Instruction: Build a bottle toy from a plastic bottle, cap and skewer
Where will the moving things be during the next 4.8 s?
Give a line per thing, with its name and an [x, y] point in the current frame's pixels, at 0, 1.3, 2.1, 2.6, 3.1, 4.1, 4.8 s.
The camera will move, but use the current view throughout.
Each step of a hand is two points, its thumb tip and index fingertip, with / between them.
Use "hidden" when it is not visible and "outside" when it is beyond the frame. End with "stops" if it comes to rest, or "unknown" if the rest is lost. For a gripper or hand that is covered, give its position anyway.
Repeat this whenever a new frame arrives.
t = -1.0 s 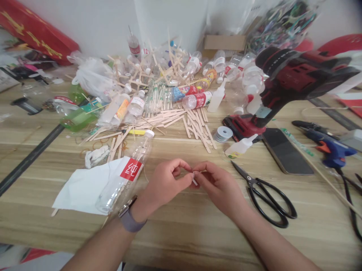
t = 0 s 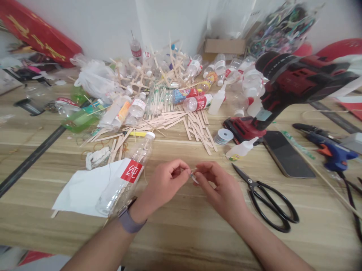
small white plastic ring: [195, 178] [196, 183] [198, 177] [200, 172] hidden hidden [195, 169]
thin string: [145, 175] [145, 175] [151, 170] [153, 170] [155, 173] [155, 175] [149, 174]
left hand: [189, 171]/[189, 177] [191, 177]/[194, 181] [195, 170]/[188, 179] [186, 161]/[187, 173] [198, 173]/[195, 194] [197, 176]/[189, 192] [190, 167]/[186, 179]
right hand: [197, 174]/[194, 169] [198, 177]/[196, 181] [201, 174]/[196, 178] [213, 165]/[215, 167] [196, 177]/[197, 183] [194, 178]/[196, 185] [202, 167]/[203, 165]

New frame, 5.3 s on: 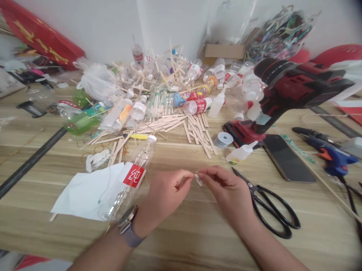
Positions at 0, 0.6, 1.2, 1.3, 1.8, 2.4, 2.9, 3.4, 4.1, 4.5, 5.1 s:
small white plastic ring: [198, 180] hidden hidden hidden [196, 190] [197, 191] [198, 193] [196, 196] [197, 194] [193, 197] [197, 186]
left hand: [190, 179]/[195, 179] [188, 181]/[190, 180] [184, 181]/[183, 186] [184, 181]/[183, 186] [187, 178]/[190, 183] [196, 181]/[192, 185] [198, 186]/[193, 192] [194, 189]/[190, 194] [187, 186]/[187, 190] [186, 181]/[187, 187] [189, 181]/[188, 190]
right hand: [199, 175]/[198, 175] [196, 180]/[188, 181] [194, 182]/[187, 183] [194, 182]/[187, 185] [194, 180]/[193, 185] [198, 181]/[191, 185] [194, 183]/[196, 184] [191, 187]/[196, 187] [193, 186]/[195, 184] [194, 183]/[193, 177] [196, 175]/[197, 183]

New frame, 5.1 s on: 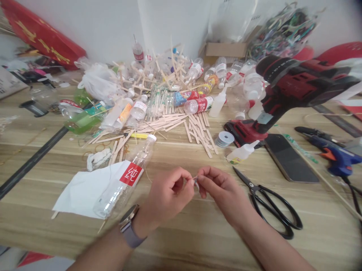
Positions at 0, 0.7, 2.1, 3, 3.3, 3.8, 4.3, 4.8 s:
thin string: [148, 176] [155, 170] [154, 169] [154, 172] stops
left hand: [190, 180]/[189, 188] [185, 173]/[179, 187] [189, 170]/[186, 188] [190, 175]/[185, 193] [189, 178]/[183, 191] stops
right hand: [196, 174]/[197, 182] [199, 172]/[197, 179] [197, 171]/[199, 178] [188, 180]/[191, 190] [188, 181]/[190, 192] [189, 182]/[188, 191] stops

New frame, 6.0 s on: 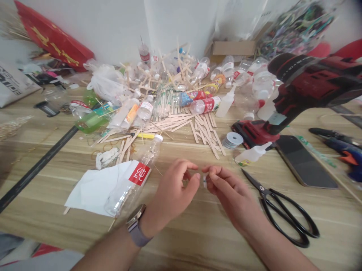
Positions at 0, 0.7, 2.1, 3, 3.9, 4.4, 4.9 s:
small white plastic ring: [205, 181] hidden [203, 183] hidden hidden [205, 186] [200, 190]
left hand: [196, 174]/[198, 170] [202, 182]/[206, 185] [197, 185]/[197, 187] [192, 181]/[198, 189] [197, 181]/[203, 181] [194, 180]/[203, 182] [196, 182]/[203, 187]
right hand: [210, 173]/[208, 179] [208, 175]/[207, 182] [211, 176]/[209, 178] [206, 186]/[198, 191] [209, 186]/[204, 189] [210, 179]/[208, 182] [207, 190]/[203, 191]

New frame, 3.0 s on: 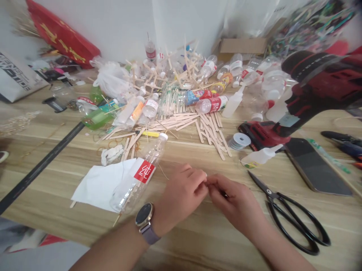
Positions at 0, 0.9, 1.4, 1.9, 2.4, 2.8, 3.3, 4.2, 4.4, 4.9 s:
small white plastic ring: hidden hidden [211, 187] [205, 190] [211, 177] [207, 177] [205, 180] [202, 172] [205, 174] [204, 175]
left hand: [197, 181]/[203, 189] [203, 181]/[209, 181] [200, 180]/[209, 183] [202, 182]/[209, 187] [200, 177]/[204, 174] [202, 177]/[206, 177] [203, 181]/[205, 181] [201, 178]/[203, 177] [204, 180]/[207, 181] [206, 182]/[208, 185]
right hand: [211, 187]/[203, 191] [215, 187]/[210, 190] [217, 180]/[214, 182] [213, 191]/[209, 192] [218, 174]/[216, 177] [214, 178]/[209, 182] [211, 183]/[208, 186] [213, 178]/[212, 186] [213, 182]/[215, 194] [216, 174]/[212, 187]

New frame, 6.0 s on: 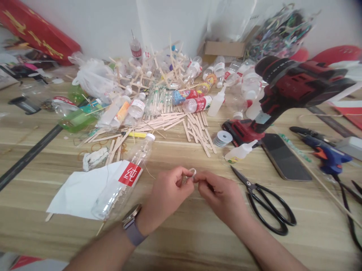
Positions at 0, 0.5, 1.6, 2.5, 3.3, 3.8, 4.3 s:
small white plastic ring: [192, 174] [190, 174] [191, 174] [189, 174] [190, 174] [212, 168] [204, 169]
thin string: [150, 174] [150, 173] [149, 173] [150, 173] [150, 173] [188, 179] [184, 178]
left hand: [190, 181]/[193, 179] [190, 183]/[194, 184] [191, 181]/[194, 185] [189, 184]/[195, 186] [189, 184]/[196, 186] [162, 168]/[159, 146] unknown
right hand: [202, 181]/[192, 184] [202, 183]/[194, 188] [205, 182]/[192, 184] [201, 183]/[193, 189] [202, 183]/[193, 189] [215, 166]/[207, 165] [210, 165]/[206, 158]

